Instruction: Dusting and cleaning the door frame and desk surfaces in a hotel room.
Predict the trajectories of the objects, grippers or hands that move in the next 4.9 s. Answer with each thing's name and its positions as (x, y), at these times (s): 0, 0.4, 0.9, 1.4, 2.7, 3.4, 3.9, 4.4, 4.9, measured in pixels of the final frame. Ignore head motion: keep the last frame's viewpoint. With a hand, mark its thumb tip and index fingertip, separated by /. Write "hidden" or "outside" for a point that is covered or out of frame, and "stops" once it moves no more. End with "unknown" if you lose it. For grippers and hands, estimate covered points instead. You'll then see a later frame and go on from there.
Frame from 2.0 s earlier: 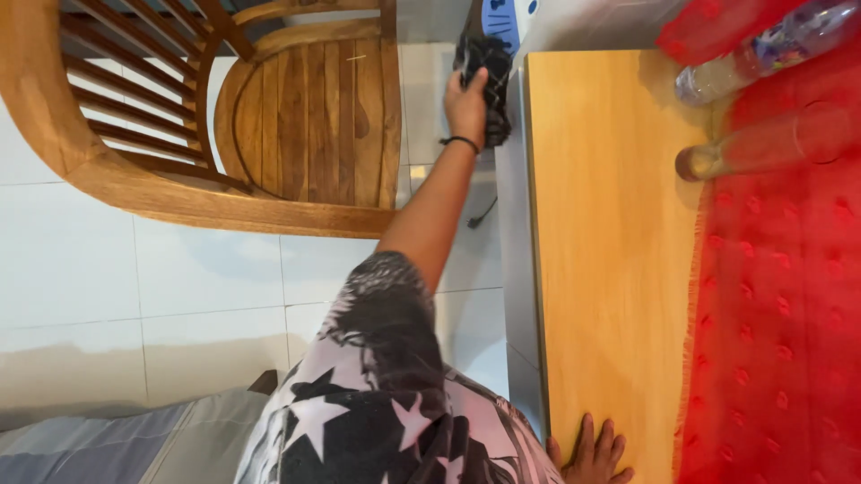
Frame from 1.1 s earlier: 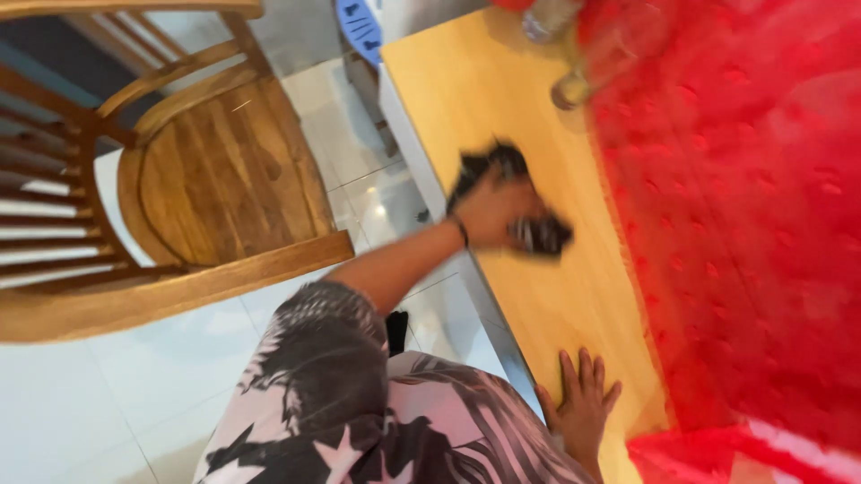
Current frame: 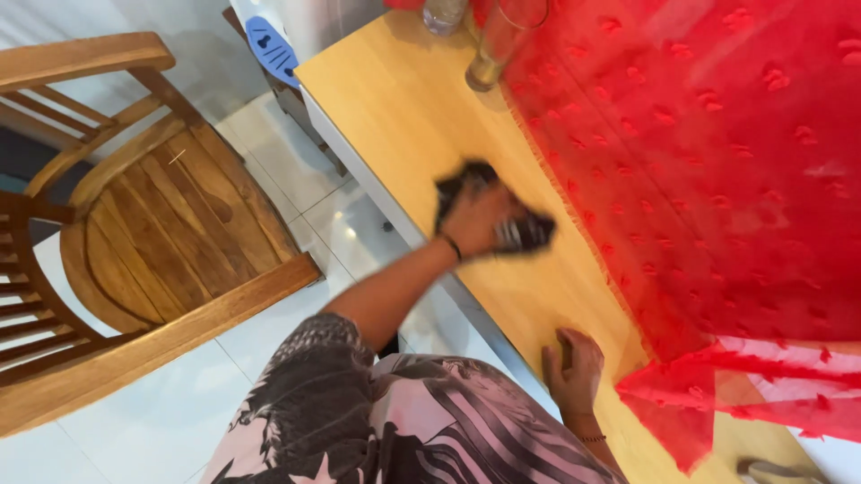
black plaid cloth: (494, 210) (441, 170) (532, 308) (545, 329) outside (648, 478) (553, 368) (450, 235) (317, 116)
left hand: (504, 245)/(516, 213) (472, 198)/(464, 157) (476, 248)/(481, 222) (476, 279)/(482, 240) (582, 372)/(578, 333) (540, 390)/(534, 349) (384, 374)/(373, 330) (355, 319)/(341, 275) (386, 258)/(375, 216)
right hand: (548, 347)/(565, 329) (549, 337)/(571, 316) (483, 323)/(494, 272) (497, 329)/(515, 285) outside (601, 470)/(605, 444) (509, 356)/(521, 321) (404, 237)/(414, 185) (273, 123)/(258, 77)

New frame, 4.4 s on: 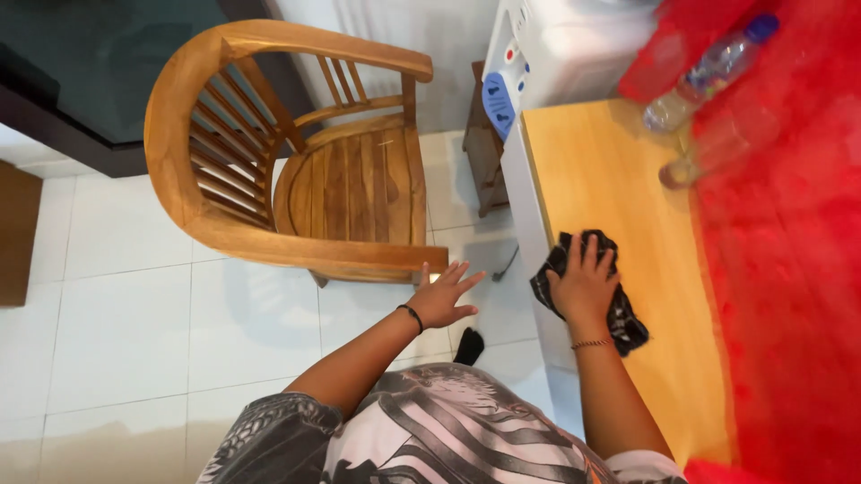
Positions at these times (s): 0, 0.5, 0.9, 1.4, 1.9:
black plaid cloth: (589, 290) (528, 156) (575, 199) (611, 402) outside
left hand: (476, 313)/(483, 274) (523, 283)/(531, 246) (518, 288)/(546, 252) (517, 280)/(554, 241) (516, 277)/(552, 235)
right hand: (547, 273)/(579, 236) (494, 146)/(504, 114) (547, 177)/(572, 154) (593, 358)/(634, 349) outside

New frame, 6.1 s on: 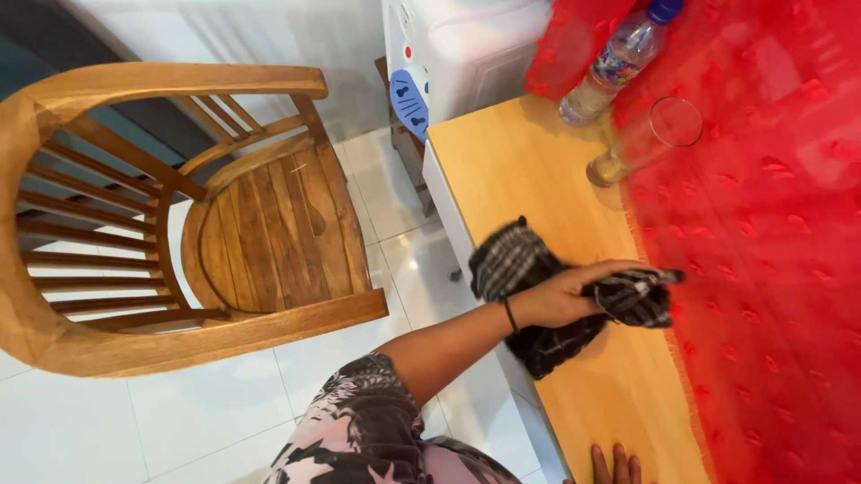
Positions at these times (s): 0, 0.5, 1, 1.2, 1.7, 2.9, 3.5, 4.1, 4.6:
black plaid cloth: (558, 293) (526, 251) (632, 286) (583, 212) (511, 172) outside outside outside outside
left hand: (619, 311)/(643, 272) (548, 298)/(548, 236) (580, 263)/(629, 235) (549, 220)/(587, 184) (538, 184)/(521, 140) outside outside/(681, 479) outside outside

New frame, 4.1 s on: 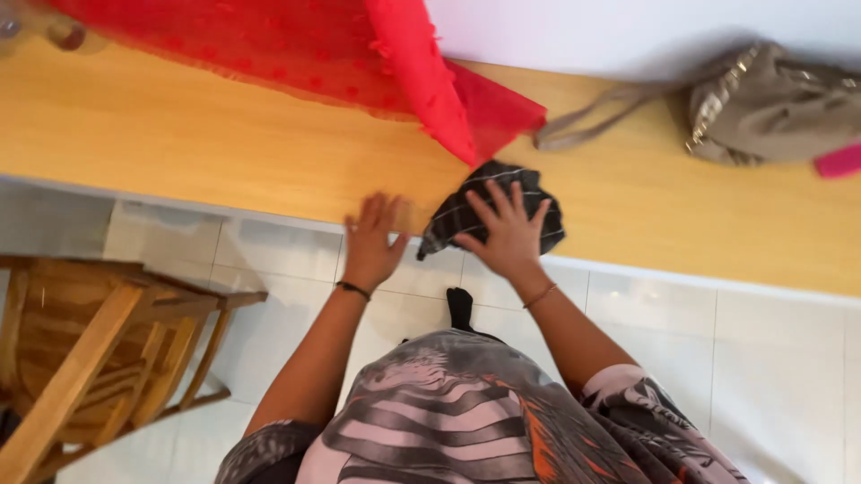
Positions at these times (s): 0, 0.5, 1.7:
black plaid cloth: (495, 211) (661, 247) outside
left hand: (407, 235)/(399, 198) (396, 267)/(395, 207) (478, 247)/(417, 206)
right hand: (457, 240)/(471, 193) (642, 248)/(674, 244) outside

